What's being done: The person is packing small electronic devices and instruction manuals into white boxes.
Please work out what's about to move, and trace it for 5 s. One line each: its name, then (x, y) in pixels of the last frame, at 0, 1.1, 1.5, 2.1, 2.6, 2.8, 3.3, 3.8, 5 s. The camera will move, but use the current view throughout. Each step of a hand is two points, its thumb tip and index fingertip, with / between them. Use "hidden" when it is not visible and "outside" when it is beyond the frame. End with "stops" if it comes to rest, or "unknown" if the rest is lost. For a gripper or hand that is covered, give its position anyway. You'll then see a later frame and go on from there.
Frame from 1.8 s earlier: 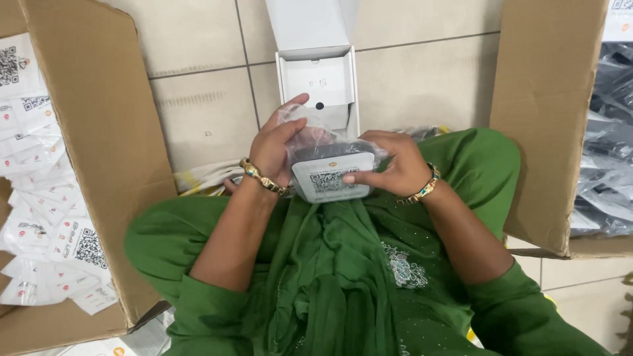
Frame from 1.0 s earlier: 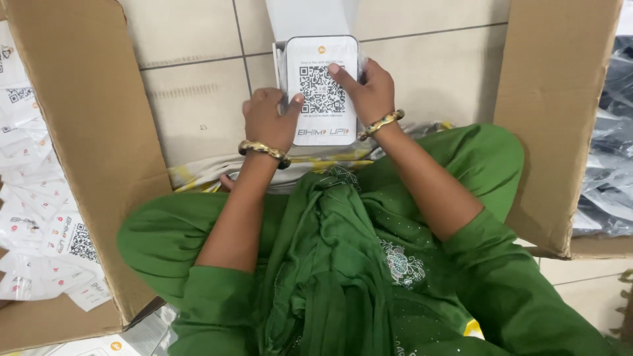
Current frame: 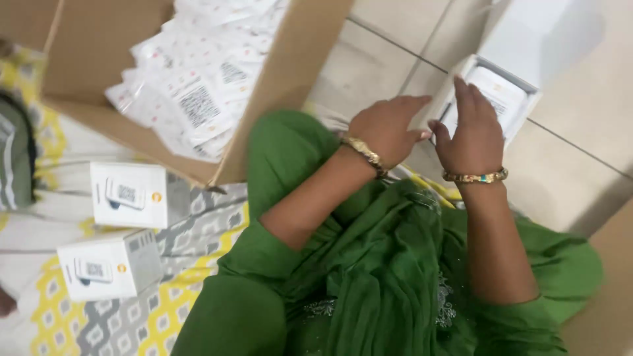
white product box: (494, 99) (494, 99) (494, 99) (494, 99) (514, 105) (541, 103) (572, 125) (512, 128) (523, 104)
plastic-wrapped QR speaker device: (490, 102) (471, 135) hidden hidden hidden hidden hidden hidden hidden
QR instruction card packet: hidden (168, 26) (503, 106) (490, 110) (492, 118) (507, 113) (518, 144) hidden hidden
left hand: (406, 133)/(407, 101) (184, 72)/(122, 40) (467, 128)/(457, 69) (465, 157)/(465, 126) (468, 163)/(470, 132) (472, 148)/(465, 128) (488, 126)/(543, 58) (437, 123)/(479, 104) (451, 154)/(462, 86)
right hand: (433, 132)/(458, 78) (317, 95)/(325, 68) (521, 115)/(546, 95) (524, 111)/(551, 88) (610, 66)/(604, 62) (589, 108)/(621, 90) (575, 138)/(626, 109) (543, 177)/(531, 137) (489, 156)/(524, 118)

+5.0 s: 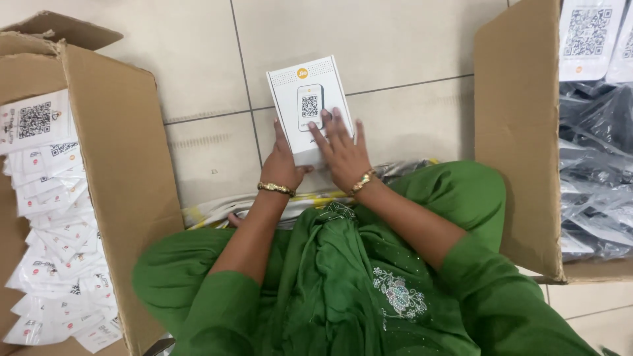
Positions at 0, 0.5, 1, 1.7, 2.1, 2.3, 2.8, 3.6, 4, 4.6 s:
white product box: (310, 107) outside hidden hidden hidden hidden hidden hidden hidden hidden
white product box: hidden hidden hidden outside outside outside outside (325, 141) (321, 140) (329, 134)
left hand: (307, 168)/(270, 119) (303, 167)/(274, 105) (301, 179)/(274, 121) (280, 194)/(269, 179) outside outside outside (302, 152)/(268, 139) (294, 145)/(267, 125) (282, 137)/(270, 128)
right hand: (330, 152)/(318, 115) (332, 42)/(310, 21) unknown

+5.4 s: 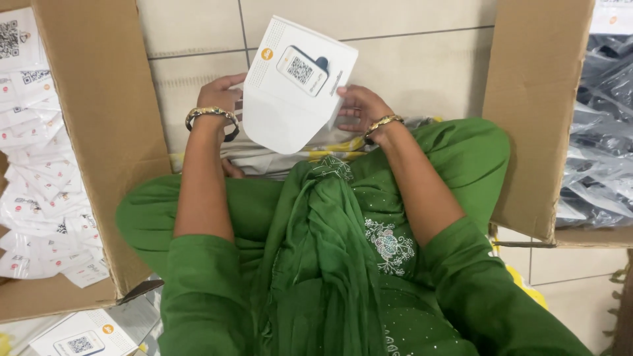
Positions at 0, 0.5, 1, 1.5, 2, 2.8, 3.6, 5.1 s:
white product box: (299, 79) (322, 77) (318, 82) (314, 87) (315, 90) (323, 91) stops
plastic-wrapped QR speaker device: hidden hidden hidden hidden hidden hidden outside (327, 91)
left hand: (242, 90)/(248, 75) (232, 64)/(232, 51) (224, 61)/(225, 55) (290, 124)/(265, 50) (291, 117)/(271, 50) (306, 125)/(287, 54) outside (304, 114)/(281, 71)
right hand: (342, 87)/(342, 87) (372, 90)/(371, 85) unknown

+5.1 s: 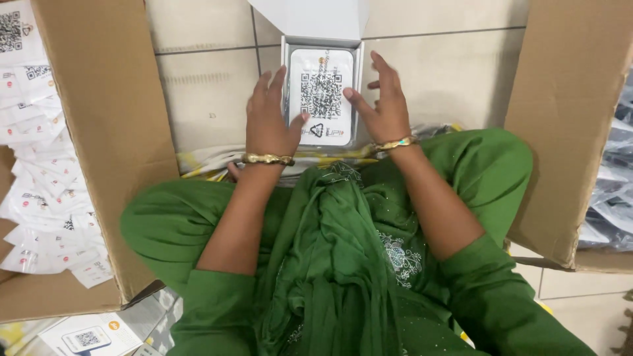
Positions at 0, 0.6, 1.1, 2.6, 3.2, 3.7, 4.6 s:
white product box: (322, 84) (327, 76) (318, 70) (318, 70) (318, 70) (323, 76) (336, 70)
plastic-wrapped QR speaker device: (320, 97) (310, 90) (188, 155) hidden hidden hidden hidden
QR instruction card packet: hidden hidden hidden (300, 91) (306, 78) (302, 82) (324, 109)
left hand: (300, 117)/(276, 73) (305, 140)/(281, 84) (12, 183)/outside (288, 115)/(262, 94) (314, 127)/(299, 88) (320, 127)/(302, 94) (293, 79)/(270, 23)
right hand: (344, 100)/(375, 54) (336, 145)/(355, 74) outside (347, 88)/(354, 57) (355, 48)/(366, 27) outside (361, 56)/(364, 24)

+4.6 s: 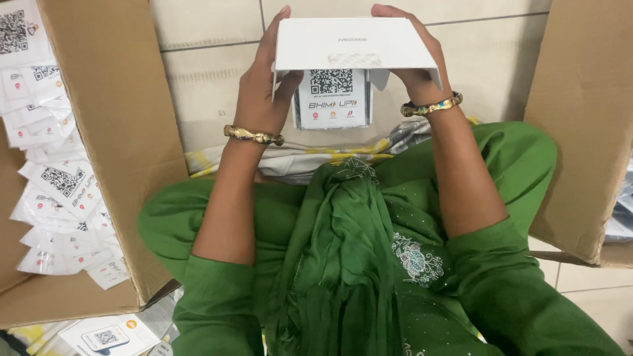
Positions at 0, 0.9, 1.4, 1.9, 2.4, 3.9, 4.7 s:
white product box: (346, 61) (351, 74) (328, 68) (329, 72) (329, 54) hidden hidden
left hand: (303, 73)/(278, 12) (294, 99)/(292, 36) (295, 93)/(291, 48) (318, 113)/(305, 117) (308, 120)/(295, 46) (324, 95)/(306, 49) (298, 151)/(280, 124)
right hand: (376, 46)/(379, 11) (390, 54)/(384, 22) (401, 80)/(370, 44) (360, 130)/(354, 106) (346, 112)/(336, 46) outside (311, 84)/(305, 57)

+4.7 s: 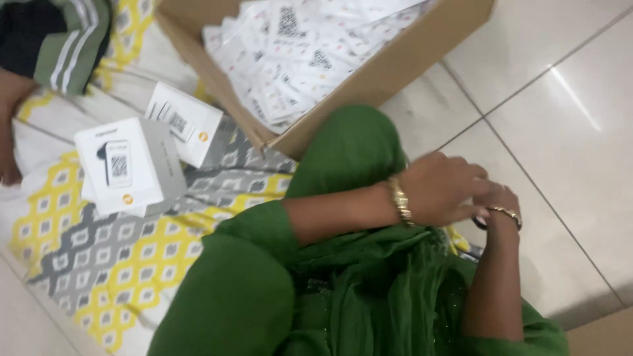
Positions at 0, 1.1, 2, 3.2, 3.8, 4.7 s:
white product box: (127, 165) (510, 269) (551, 266) (536, 248) (533, 261) (607, 335)
left hand: (481, 216)/(490, 192) (478, 274)/(443, 163) (504, 216)/(506, 191) (468, 274)/(489, 253) (459, 278)/(478, 260) outside
right hand: (474, 181)/(491, 166) (509, 310)/(611, 268) (529, 283)/(510, 278) unknown

